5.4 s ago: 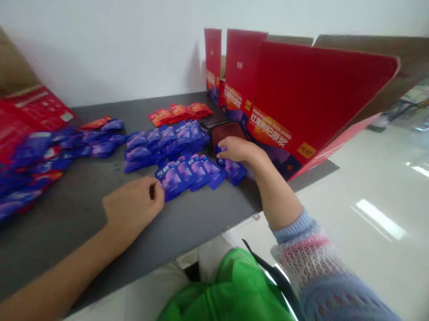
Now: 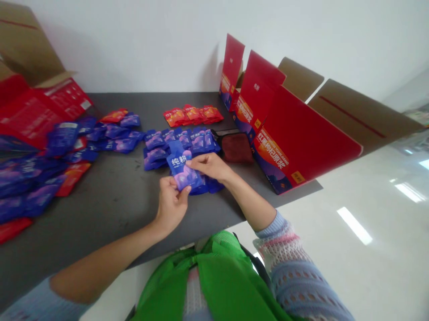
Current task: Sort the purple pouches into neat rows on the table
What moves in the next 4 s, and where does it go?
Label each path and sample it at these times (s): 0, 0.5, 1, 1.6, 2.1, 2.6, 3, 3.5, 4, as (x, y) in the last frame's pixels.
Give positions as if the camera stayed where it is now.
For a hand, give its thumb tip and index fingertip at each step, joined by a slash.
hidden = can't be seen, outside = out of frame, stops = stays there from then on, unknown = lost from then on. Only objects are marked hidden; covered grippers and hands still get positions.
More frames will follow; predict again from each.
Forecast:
purple pouch: (180, 168) (193, 169) (188, 186) (186, 186) (171, 185) (168, 180) (160, 171) (165, 189) (164, 190)
left hand: (190, 186)/(176, 183) (198, 190)/(183, 187) (181, 172)/(175, 189) (178, 170)/(175, 186) (159, 167)/(160, 185) (154, 164)/(155, 182) (145, 155)/(146, 169) (168, 169)/(157, 181) (161, 176)/(157, 176)
right hand: (180, 164)/(194, 173) (191, 148)/(203, 169) (178, 168)/(191, 180) (181, 159)/(197, 176) (170, 193)/(193, 191) (172, 192)/(184, 199) (189, 156)/(195, 171) (196, 157)/(200, 167) (204, 154)/(202, 163)

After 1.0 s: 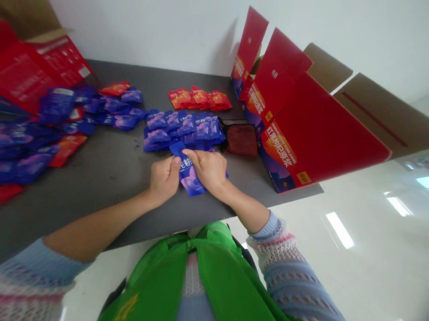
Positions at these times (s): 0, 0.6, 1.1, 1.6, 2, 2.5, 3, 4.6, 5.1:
purple pouch: (188, 172) (186, 176) (169, 172) (166, 165) (160, 154) (164, 173) stops
left hand: (182, 157)/(175, 174) (180, 155)/(175, 171) (160, 149)/(159, 168) (155, 145)/(155, 164) (145, 135)/(145, 149) (169, 153)/(156, 164) (161, 159)/(156, 159) unknown
right hand: (179, 153)/(191, 167) (183, 144)/(198, 164) (168, 177)/(193, 179) (170, 177)/(183, 185) (193, 142)/(196, 158) (200, 144)/(203, 155) (208, 142)/(205, 151) (215, 136)/(213, 142) (218, 130)/(213, 135)

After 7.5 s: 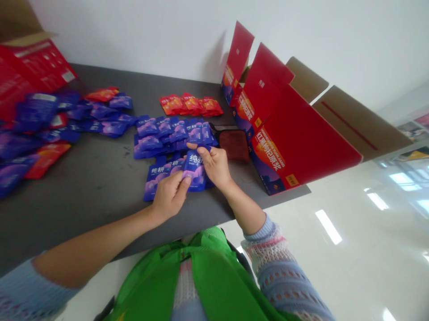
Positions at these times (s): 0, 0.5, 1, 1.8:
purple pouch: (194, 169) (196, 174) (175, 160) (174, 155)
left hand: (190, 178)/(185, 190) (192, 180)/(187, 193) (161, 168)/(169, 177) (173, 166)/(166, 171)
right hand: (194, 145)/(185, 146) (191, 149)/(195, 162) (194, 139)/(183, 165) (168, 170)/(175, 173)

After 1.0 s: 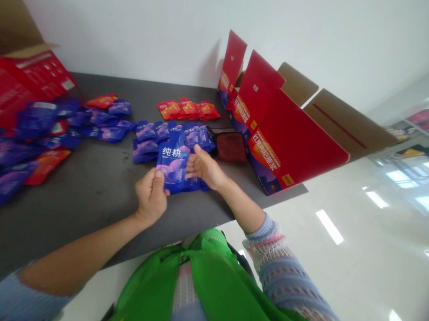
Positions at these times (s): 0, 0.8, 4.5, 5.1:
purple pouch: (173, 162) (171, 158) (157, 185) hidden
purple pouch: (12, 182) (12, 182) hidden (195, 147)
left hand: (159, 171)/(167, 180) (171, 169)/(164, 174) unknown
right hand: (191, 142)/(181, 168) (166, 173)/(173, 176) (185, 160)/(183, 161) (181, 157)/(184, 156)

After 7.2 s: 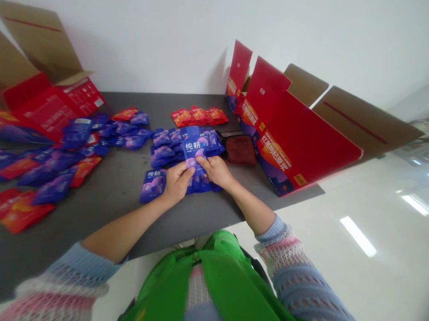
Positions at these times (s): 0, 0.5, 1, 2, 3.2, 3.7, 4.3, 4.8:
purple pouch: (194, 149) (193, 149) (193, 153) (146, 195) (149, 186) stops
purple pouch: (55, 187) (55, 187) (55, 187) (55, 187) hidden hidden (45, 162) (190, 145)
left hand: (196, 166)/(196, 172) (197, 166)/(197, 171) (193, 167)/(191, 177) (144, 196)/(136, 206) unknown
right hand: (195, 156)/(205, 176) (191, 160)/(204, 174) (196, 154)/(200, 173) (228, 135)/(232, 152) (217, 144)/(221, 160) (215, 146)/(218, 161) (198, 157)/(208, 169) (191, 168)/(191, 165)

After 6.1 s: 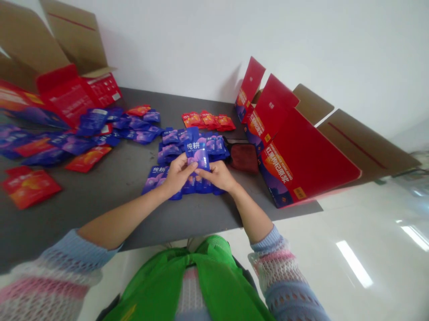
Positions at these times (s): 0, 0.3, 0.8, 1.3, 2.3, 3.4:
purple pouch: (196, 152) (196, 153) (194, 169) (195, 179) (183, 162) hidden
left hand: (202, 164)/(197, 162) (200, 164)/(196, 164) (193, 162)/(185, 169) (192, 163)/(179, 175) (177, 156)/(164, 168) unknown
right hand: (194, 171)/(197, 180) (195, 172)/(200, 184) (195, 172)/(203, 182) (193, 169)/(199, 175) (190, 169)/(187, 171) (239, 193)/(236, 197)

